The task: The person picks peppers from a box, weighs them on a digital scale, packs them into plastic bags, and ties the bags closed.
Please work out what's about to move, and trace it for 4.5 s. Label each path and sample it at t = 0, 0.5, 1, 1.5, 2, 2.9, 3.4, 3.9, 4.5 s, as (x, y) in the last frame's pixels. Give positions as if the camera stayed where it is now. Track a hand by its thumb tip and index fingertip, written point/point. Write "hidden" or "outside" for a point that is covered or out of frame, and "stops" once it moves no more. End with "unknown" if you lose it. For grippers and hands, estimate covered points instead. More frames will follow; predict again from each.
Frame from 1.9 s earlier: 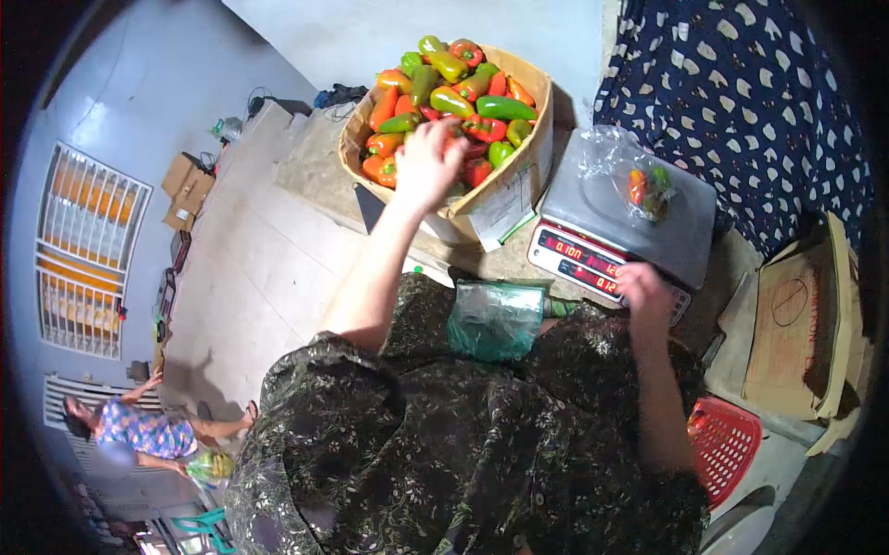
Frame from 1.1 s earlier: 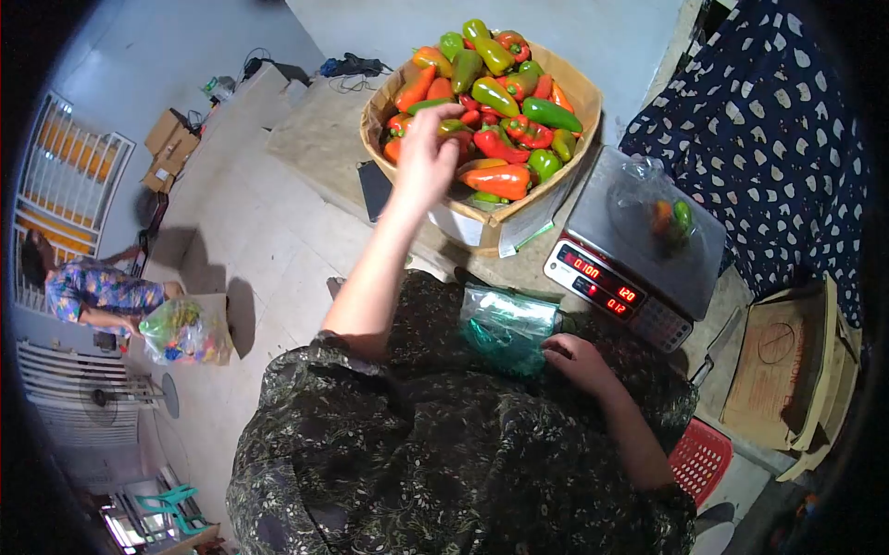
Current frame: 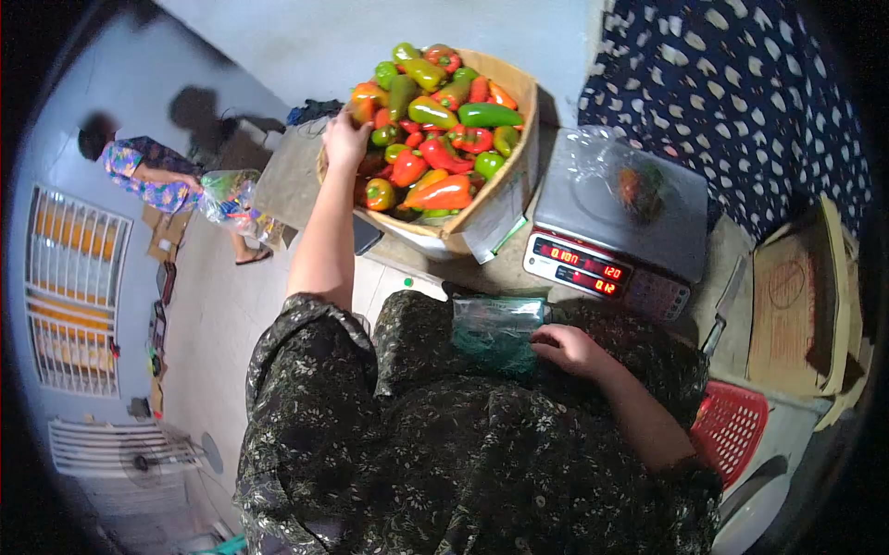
clear plastic bag of peppers: (635, 187) (635, 187) (635, 187) (635, 187) (635, 187) (643, 198) (634, 208) (643, 216) (669, 219)
long red-orange pepper: (361, 111) (613, 217) (654, 222) (654, 222) (626, 217) (580, 247) (611, 197) (639, 217) (678, 217)
left hand: (364, 124)/(347, 114) (597, 228)/(609, 206) (600, 190)/(596, 160) (591, 199)/(592, 179) (603, 221)/(623, 206) (577, 223)/(590, 234) (617, 206)/(610, 188) (639, 230)/(638, 198) (661, 232)/(671, 204)
right hand: (534, 349)/(535, 339) (531, 357)/(532, 346) (529, 365)/(530, 350) (533, 370)/(535, 352) (570, 305)/(574, 295) (601, 250)/(599, 208) (576, 297)/(570, 250) (570, 299)/(564, 254) (586, 311)/(571, 266)

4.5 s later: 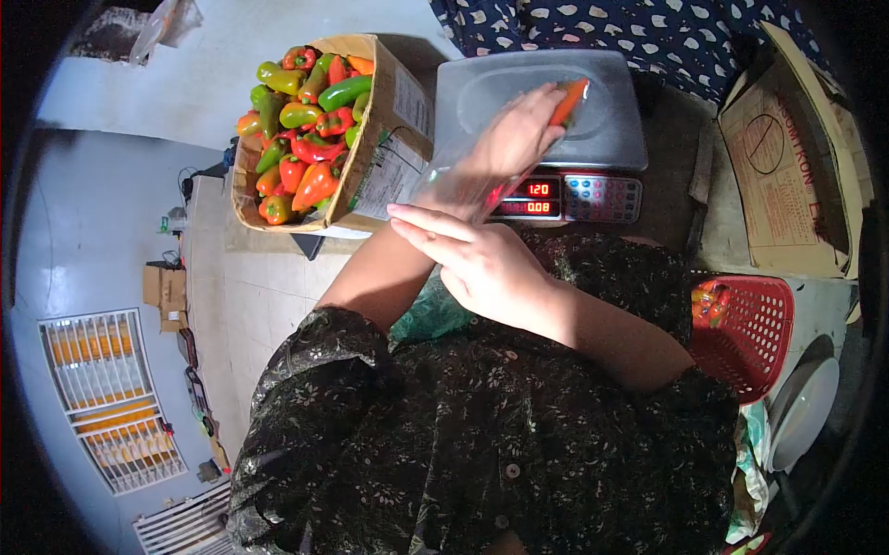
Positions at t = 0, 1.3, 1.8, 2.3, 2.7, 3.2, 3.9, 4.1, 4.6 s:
clear plastic bag of peppers: (553, 111) (557, 278) (547, 281) (546, 293) (551, 296) (558, 297) (527, 304) (535, 310) (512, 326)
long red-orange pepper: (567, 104) (572, 252) (563, 264) (554, 276) hidden hidden hidden hidden hidden
left hand: (561, 130)/(561, 92) (560, 286)/(570, 235) (564, 208)/(573, 212) (555, 227)/(563, 217) (559, 259)/(557, 230) (568, 300)/(576, 263) (548, 310)/(535, 220) (538, 330)/(542, 289) (529, 280)/(539, 261)
right hand: (453, 257)/(397, 219) (552, 174)/(552, 120) (551, 275)/(542, 257) (537, 254)/(534, 262) (561, 228)/(542, 220) (589, 222)/(535, 204) (537, 244)/(529, 222) (533, 272)/(529, 243) (515, 312)/(496, 252)

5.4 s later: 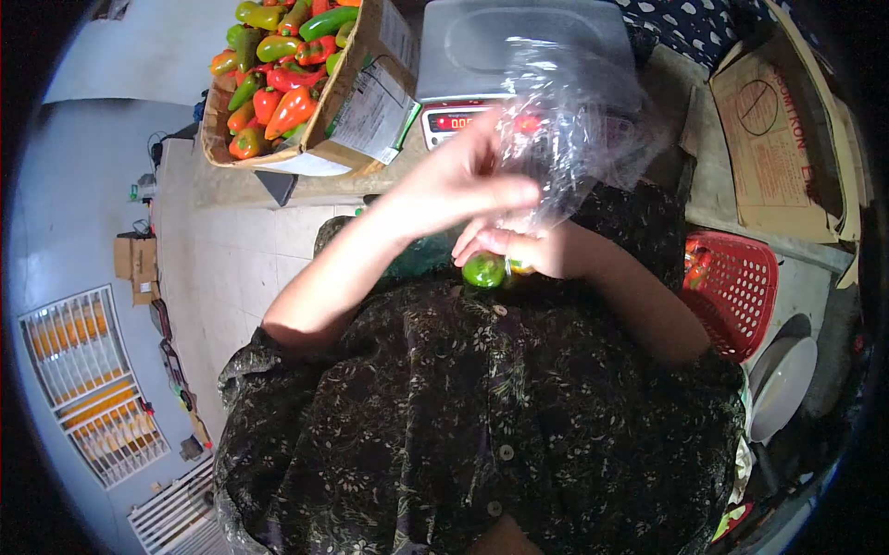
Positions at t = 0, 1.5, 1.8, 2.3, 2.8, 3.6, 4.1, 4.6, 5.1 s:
clear plastic bag of peppers: (500, 257) (522, 218) (515, 171) (548, 197) (525, 272) (526, 283) (511, 283) (465, 276) (449, 278)
long red-orange pepper: hidden (524, 261) (542, 250) (572, 231) (548, 287) (545, 290) (533, 291) (481, 295) (420, 300)
left hand: (539, 192)/(548, 118) (495, 208)/(533, 206) (463, 175)/(478, 153) (513, 304)/(526, 300) (423, 132)/(446, 140) (470, 283)/(465, 258) (466, 235)/(465, 219) (448, 277)/(432, 281) (452, 227)/(458, 192)
right hand: (475, 244)/(464, 257) (562, 153)/(556, 165) (555, 153)/(547, 161) (566, 120)/(530, 145) (487, 242)/(482, 260) (492, 259)/(486, 275) (478, 264)/(467, 265) (443, 238)/(440, 227) (448, 203)/(420, 214)

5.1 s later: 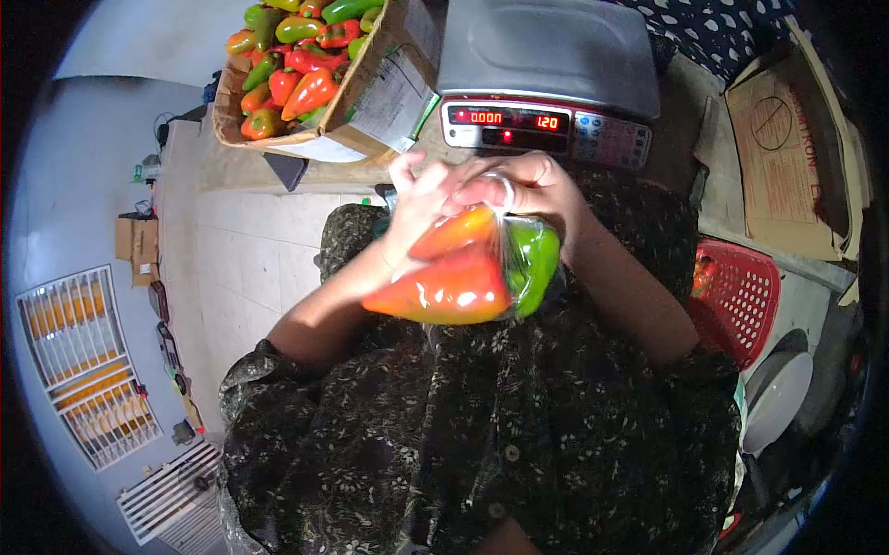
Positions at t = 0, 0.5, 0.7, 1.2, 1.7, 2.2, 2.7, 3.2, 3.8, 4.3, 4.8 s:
clear plastic bag of peppers: (472, 271) (433, 174) (450, 255) (509, 191) (469, 250) (505, 185) (491, 207) (478, 211) (506, 211) (513, 232) (503, 221)
long red-orange pepper: (442, 291) (422, 227) (483, 302) (544, 207) (439, 266) (488, 182) hidden hidden hidden hidden hidden
left hand: (473, 220)/(482, 185) (504, 198)/(518, 223) (476, 213)/(488, 206) (468, 178)/(456, 191) (475, 188)/(478, 170) (485, 163)/(478, 154) (492, 185)/(490, 172) (483, 192)/(483, 177) (485, 184)/(490, 180) (512, 216)/(516, 204) (500, 200)/(511, 186)
right hand: (483, 193)/(451, 203) (490, 131)/(470, 118) (497, 173)/(458, 160) (498, 152)/(488, 148) (502, 189)/(475, 192) (513, 155)/(506, 148) (498, 188)/(502, 187) (487, 201)/(495, 197) (488, 179)/(486, 180) (520, 221)/(532, 212) (498, 179)/(508, 192)

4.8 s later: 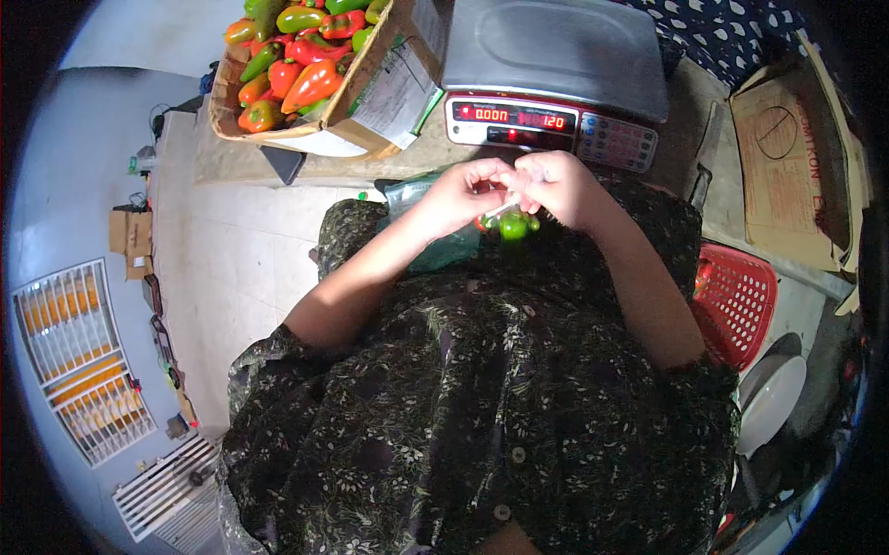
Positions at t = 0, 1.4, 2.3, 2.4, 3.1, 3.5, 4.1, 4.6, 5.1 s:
clear plastic bag of peppers: (510, 222) (546, 193) (530, 220) (536, 214) (528, 200) (523, 199) (538, 188) (495, 153) (422, 28)
long red-orange pepper: hidden hidden hidden hidden hidden hidden hidden (513, 158) (430, 25)
left hand: (507, 201)/(518, 187) (522, 219)/(520, 212) (511, 228)/(511, 219) (519, 228)/(520, 219) (509, 240)/(519, 238) (517, 233)/(519, 224) (524, 223)/(522, 221) (489, 145)/(485, 138) (392, 4)/(386, 2)
right hand: (507, 180)/(515, 193) (498, 277)/(524, 267) (513, 257)/(528, 266) (542, 232)/(545, 261) (571, 234)/(577, 300) (532, 236)/(545, 231) (541, 236)/(555, 255) (628, 146)/(624, 119) (697, 176)/(711, 168)

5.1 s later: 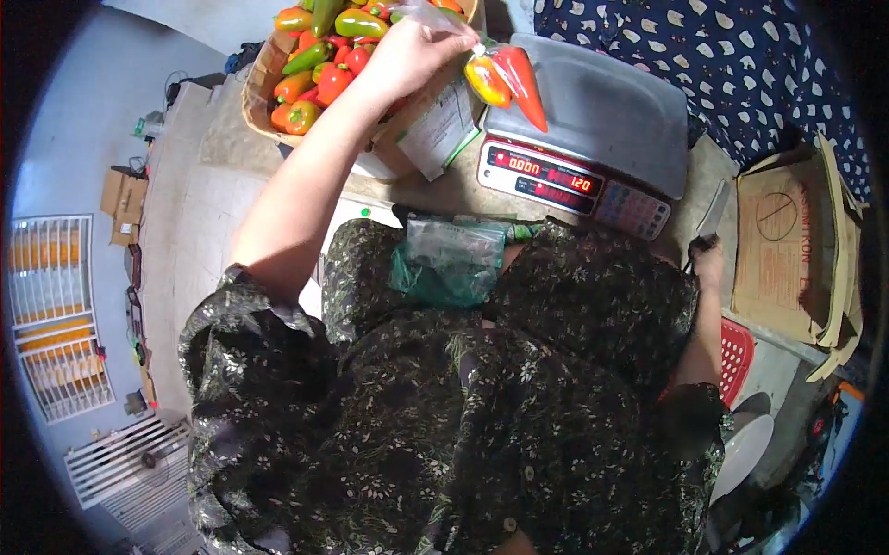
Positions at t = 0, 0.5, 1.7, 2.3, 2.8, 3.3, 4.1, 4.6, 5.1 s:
clear plastic bag of peppers: (506, 80) (500, 79) (501, 79) (517, 96) (542, 100) (542, 100) (722, 341) (687, 341) (687, 341)
long red-orange pepper: (521, 83) (515, 84) (505, 85) (518, 100) (545, 116) (545, 116) hidden hidden hidden
black-handled kitchen knife: (706, 233) (591, 138) (464, 139) (485, 148) (621, 119) (637, 109) (627, 123) stops
left hand: (472, 42)/(462, 36) (466, 35)/(449, 44) (459, 37)/(459, 43) (461, 35)/(459, 44) (455, 25)/(460, 31) (468, 26)/(467, 26) (442, 30)/(446, 27) (456, 32)/(462, 32) (561, 300)/(552, 289)
right hand: (694, 245)/(708, 239) (590, 157)/(606, 122) (451, 140)/(487, 70) (469, 127)/(500, 66) (615, 114)/(628, 81) (563, 79)/(603, 60) (727, 347)/(731, 330) (707, 359)/(708, 364) (634, 306)/(626, 279)

